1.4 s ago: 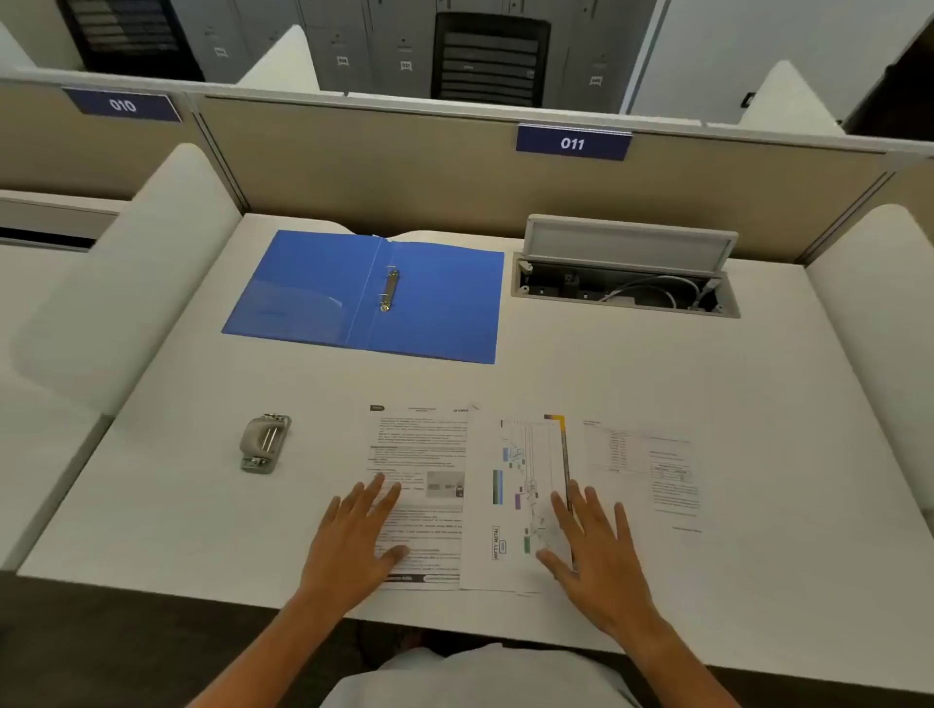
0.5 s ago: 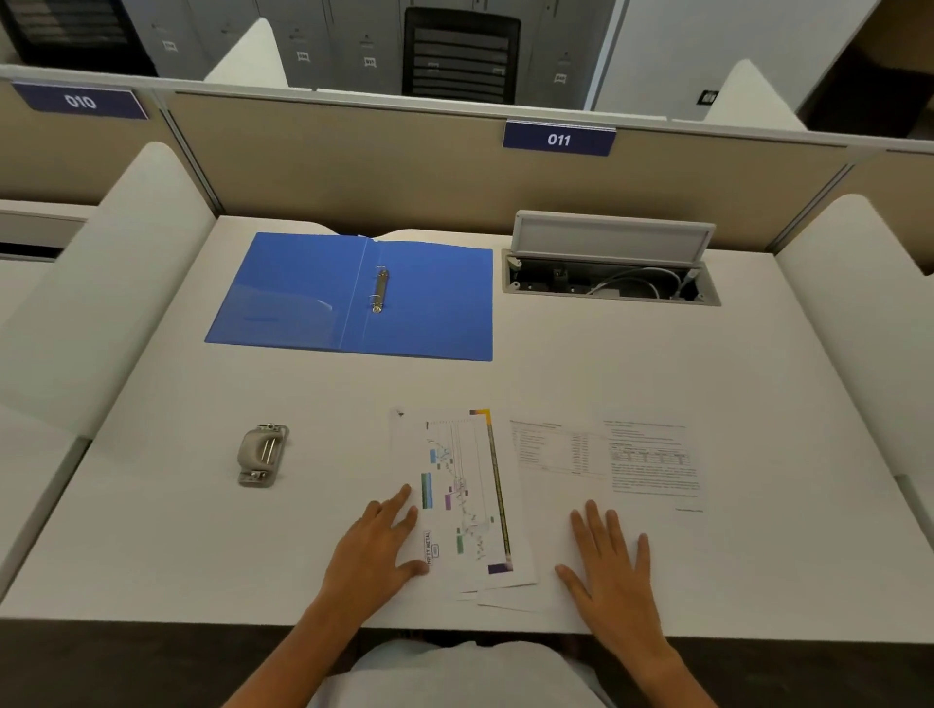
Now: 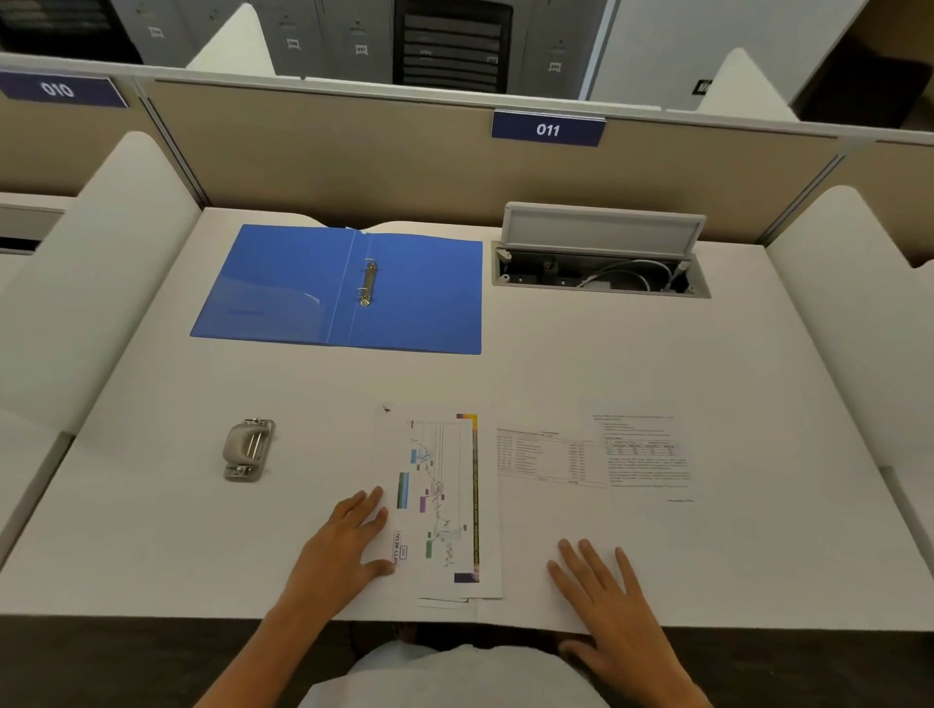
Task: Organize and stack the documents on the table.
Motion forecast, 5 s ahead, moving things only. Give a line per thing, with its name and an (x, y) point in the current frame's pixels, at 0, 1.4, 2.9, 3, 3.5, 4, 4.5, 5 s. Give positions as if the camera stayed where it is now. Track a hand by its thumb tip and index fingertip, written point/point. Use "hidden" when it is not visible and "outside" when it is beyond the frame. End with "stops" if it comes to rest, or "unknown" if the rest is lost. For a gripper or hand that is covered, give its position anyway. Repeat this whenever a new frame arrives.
printed document with text and small table: (649, 474) (649, 474) (510, 499) (514, 500) (507, 492) (520, 503) stops
sheet with colourful chart: (438, 499) (459, 556) hidden hidden hidden hidden hidden hidden
sheet with table of figures: (547, 511) (509, 496) (432, 468) (437, 469) (443, 456) hidden hidden hidden
left hand: (397, 562)/(386, 500) (460, 536)/(426, 500) (456, 508)/(393, 485) (464, 510)/(404, 483) (490, 510)/(424, 486) (511, 503)/(488, 509) (485, 515)/(477, 504) (492, 512)/(469, 492)
right hand: (562, 664)/(552, 574) (634, 558)/(649, 515) (560, 523)/(596, 497) (545, 531)/(575, 504) (526, 537)/(542, 520) (522, 532)/(546, 516) (556, 520)/(567, 499) (548, 542)/(559, 500)

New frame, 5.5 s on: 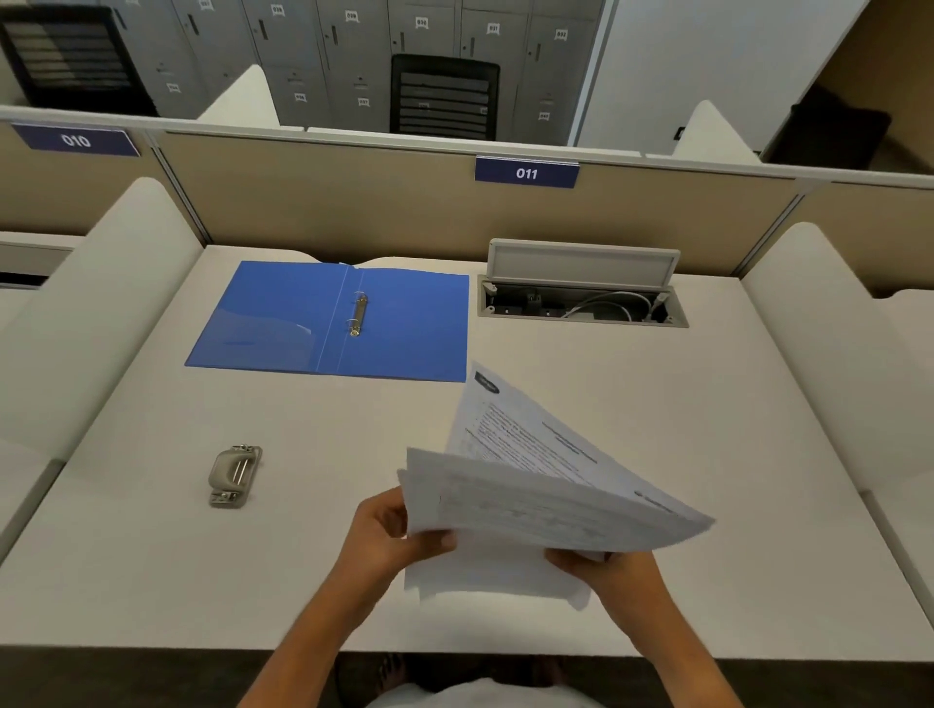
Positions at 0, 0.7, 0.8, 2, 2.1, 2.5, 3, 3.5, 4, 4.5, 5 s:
printed document with text and small table: (511, 526) (535, 604) (553, 613) (519, 525) (515, 529) (511, 525) (506, 514) (471, 430) (522, 478) (505, 549) (510, 512)
text sheet with black logo: (547, 445) (540, 567) (546, 564) hidden hidden hidden hidden hidden hidden (503, 540) hidden
left hand: (458, 548)/(452, 504) (461, 521)/(458, 517) (464, 518)/(460, 515) (465, 520)/(468, 497) (461, 522)/(467, 505) (457, 518)/(459, 493) (463, 518)/(460, 490) (443, 468)/(425, 432) (429, 488)/(419, 454) (428, 520)/(435, 517) (443, 520)/(435, 495)
right hand: (548, 549)/(568, 500) (572, 539)/(570, 536) (572, 532)/(568, 526) (538, 535)/(547, 511) (539, 536)/(546, 518) (544, 539)/(549, 513) (545, 534)/(551, 518) (542, 514)/(555, 478) (593, 509)/(615, 476) (579, 544)/(568, 536) (570, 547)/(580, 533)

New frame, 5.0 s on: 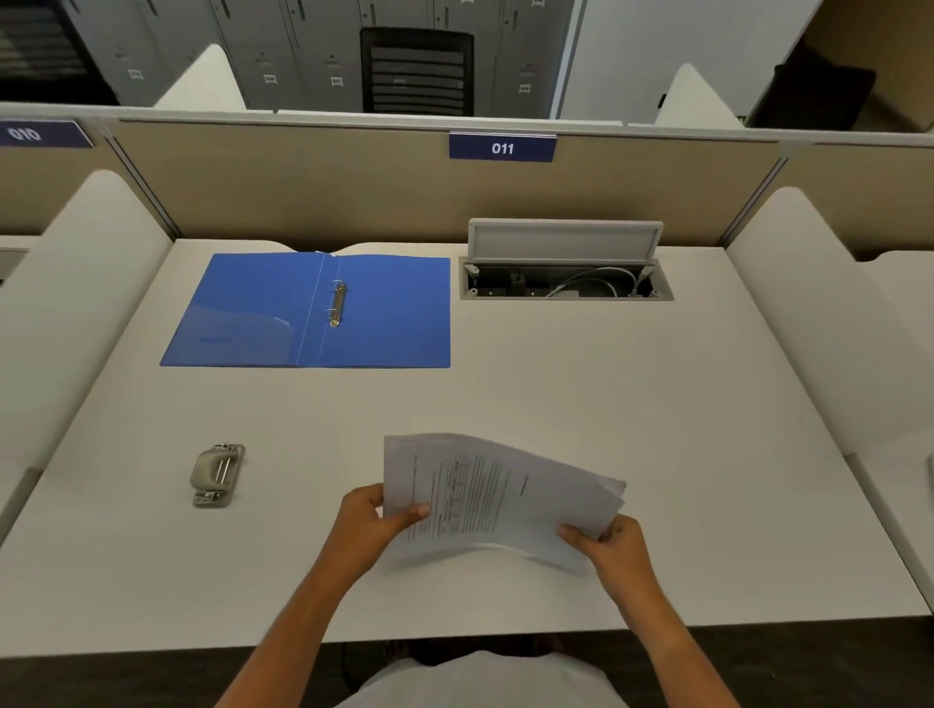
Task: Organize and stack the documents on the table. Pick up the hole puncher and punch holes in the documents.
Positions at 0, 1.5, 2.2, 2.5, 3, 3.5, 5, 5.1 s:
grey metal hole punch: (216, 473) (216, 473) (206, 454) (213, 463) (277, 459) (307, 458) (390, 463) (397, 459)
printed document with text and small table: (496, 496) (503, 438) (496, 469) (453, 472) (445, 476) (460, 479) (525, 492) (531, 491)
left hand: (428, 509)/(420, 484) (435, 444)/(439, 420) (235, 442)/(200, 445) (219, 466)/(198, 479) (286, 461)/(279, 463) (326, 451)/(318, 425) (425, 484)/(406, 431) (432, 502)/(408, 428)
right hand: (557, 528)/(567, 513) (551, 465)/(548, 452) (524, 476)/(530, 485) (480, 476)/(485, 463) (484, 469)/(488, 448) (504, 461)/(508, 433) (579, 462)/(586, 429) (586, 462)/(591, 429)

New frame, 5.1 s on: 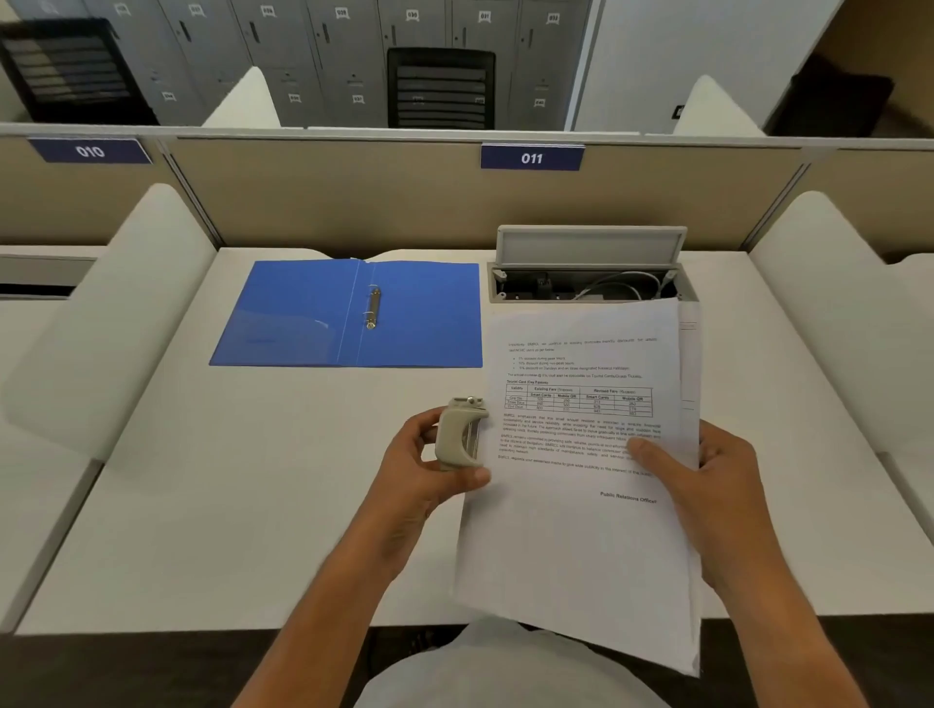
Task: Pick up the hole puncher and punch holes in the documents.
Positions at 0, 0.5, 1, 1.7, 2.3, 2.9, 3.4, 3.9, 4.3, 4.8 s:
grey metal hole punch: (461, 438) (488, 429) (490, 442) (483, 439) (480, 442) (475, 445) (471, 447) (464, 440) (352, 447) (282, 494)
printed document with text and small table: (584, 470) (600, 466) (600, 473) (592, 470) (592, 471) (593, 475) (587, 475) (583, 471) (593, 459) (562, 450)
left hand: (490, 480)/(463, 414) (520, 468)/(483, 401) (479, 423)/(494, 414) (474, 414)/(494, 413) (469, 418)/(491, 418) (465, 422)/(486, 417) (466, 425)/(480, 422) (457, 416)/(483, 414) (352, 424)/(358, 424) (285, 470)/(278, 477)
right hand: (637, 443)/(641, 412) (658, 439)/(661, 408) (655, 444)/(657, 414) (650, 440)/(649, 413) (648, 442)/(644, 416) (646, 446)/(644, 421) (641, 446)/(640, 421) (640, 444)/(640, 417) (646, 438)/(646, 411) (609, 431)/(609, 411)

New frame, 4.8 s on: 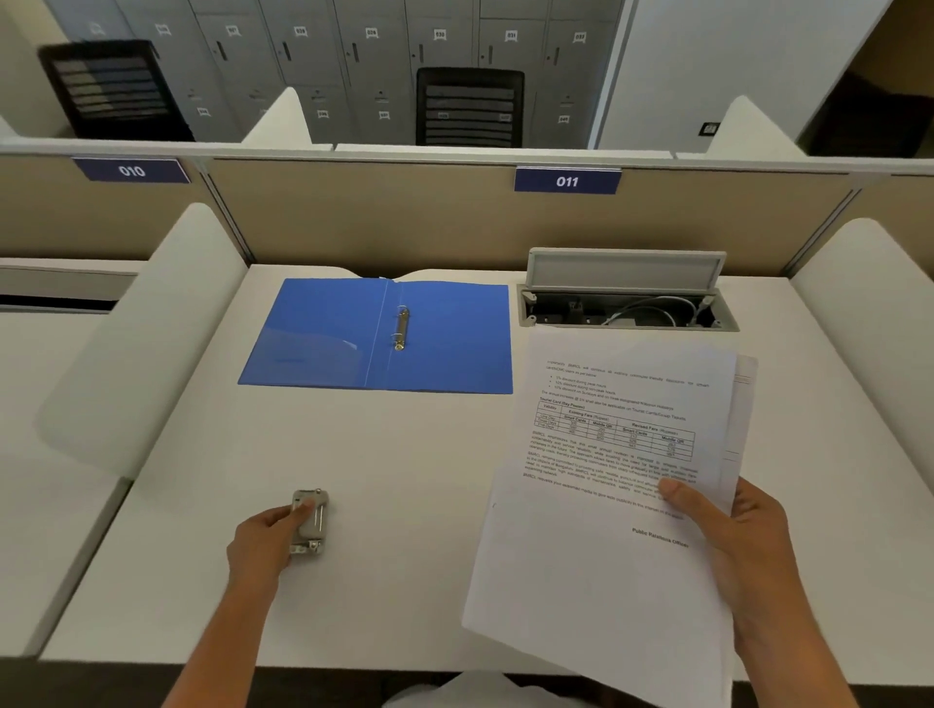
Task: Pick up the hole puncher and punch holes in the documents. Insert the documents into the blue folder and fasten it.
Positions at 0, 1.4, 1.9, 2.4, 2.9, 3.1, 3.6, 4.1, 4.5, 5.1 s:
blue ring binder: (382, 334) (378, 329) (385, 371) (427, 406) (512, 426) (550, 460) (568, 499) stops
printed document with text and small table: (613, 504) (536, 458) (546, 462) (657, 515) (725, 499) (748, 491) (725, 520) (689, 518) (676, 512) (647, 491)
left hand: (312, 501)/(304, 507) (402, 397)/(391, 382) (410, 477)/(402, 453) (456, 498)/(447, 464) (543, 514)/(531, 477) (587, 557)/(571, 518) (592, 534)/(579, 513) (590, 519)/(588, 523) (585, 516)/(585, 516) (582, 509)/(575, 509)
right hand: (665, 487)/(664, 464) (565, 466)/(571, 453) (600, 470)/(597, 457) (699, 526)/(709, 517) (772, 494)/(780, 483) (791, 479)/(794, 465) (760, 494)/(752, 475) (721, 497)/(719, 480) (710, 492)/(704, 474) (681, 463)/(679, 445)

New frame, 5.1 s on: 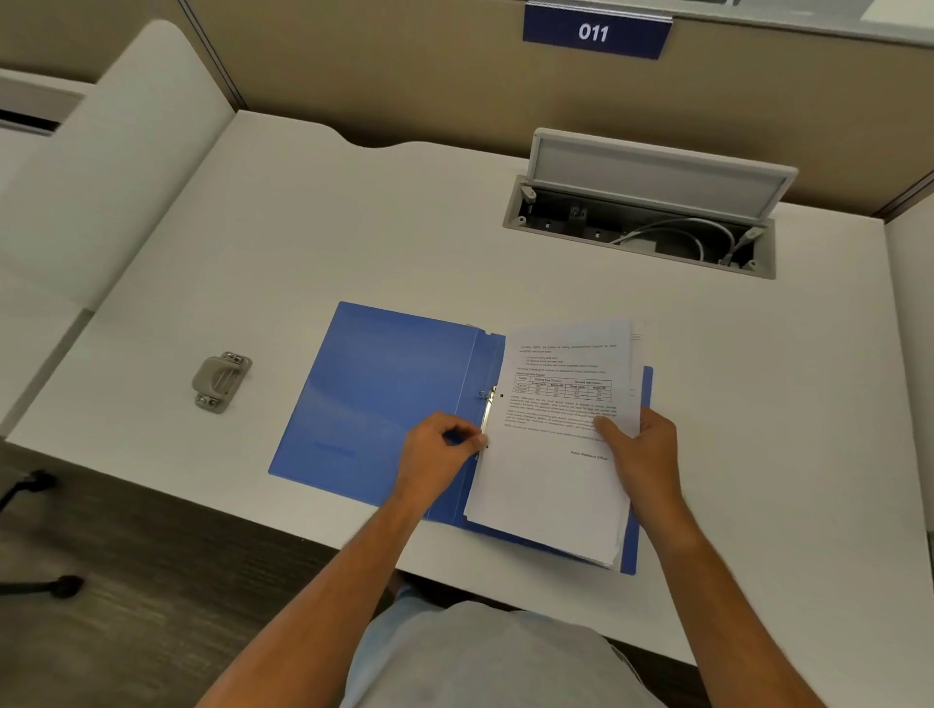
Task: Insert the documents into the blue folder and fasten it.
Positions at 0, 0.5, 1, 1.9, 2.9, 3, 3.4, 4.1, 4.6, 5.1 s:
printed document with text and small table: (555, 435) (554, 430) (557, 431) (554, 442) (553, 436) (553, 436) (553, 436) (557, 440) (448, 398) (422, 407)
sheet with table of figures: hidden hidden hidden hidden hidden hidden hidden hidden (564, 441) (535, 427)
left hand: (482, 436)/(476, 433) (482, 440)/(478, 436) (485, 445)/(483, 438) (467, 440)/(469, 435) (477, 442)/(476, 439) (477, 442)/(476, 438) (552, 554)/(557, 516) (554, 506)/(553, 500) (415, 446)/(408, 454) (459, 457)/(441, 449)
right hand: (598, 415)/(609, 396) (592, 406)/(602, 387) (594, 406)/(603, 387) (602, 472)/(632, 453) (484, 442)/(485, 444) (490, 445)/(492, 443) (608, 516)/(621, 506) (603, 505)/(597, 505) (600, 514)/(617, 504) (527, 475)/(557, 449)

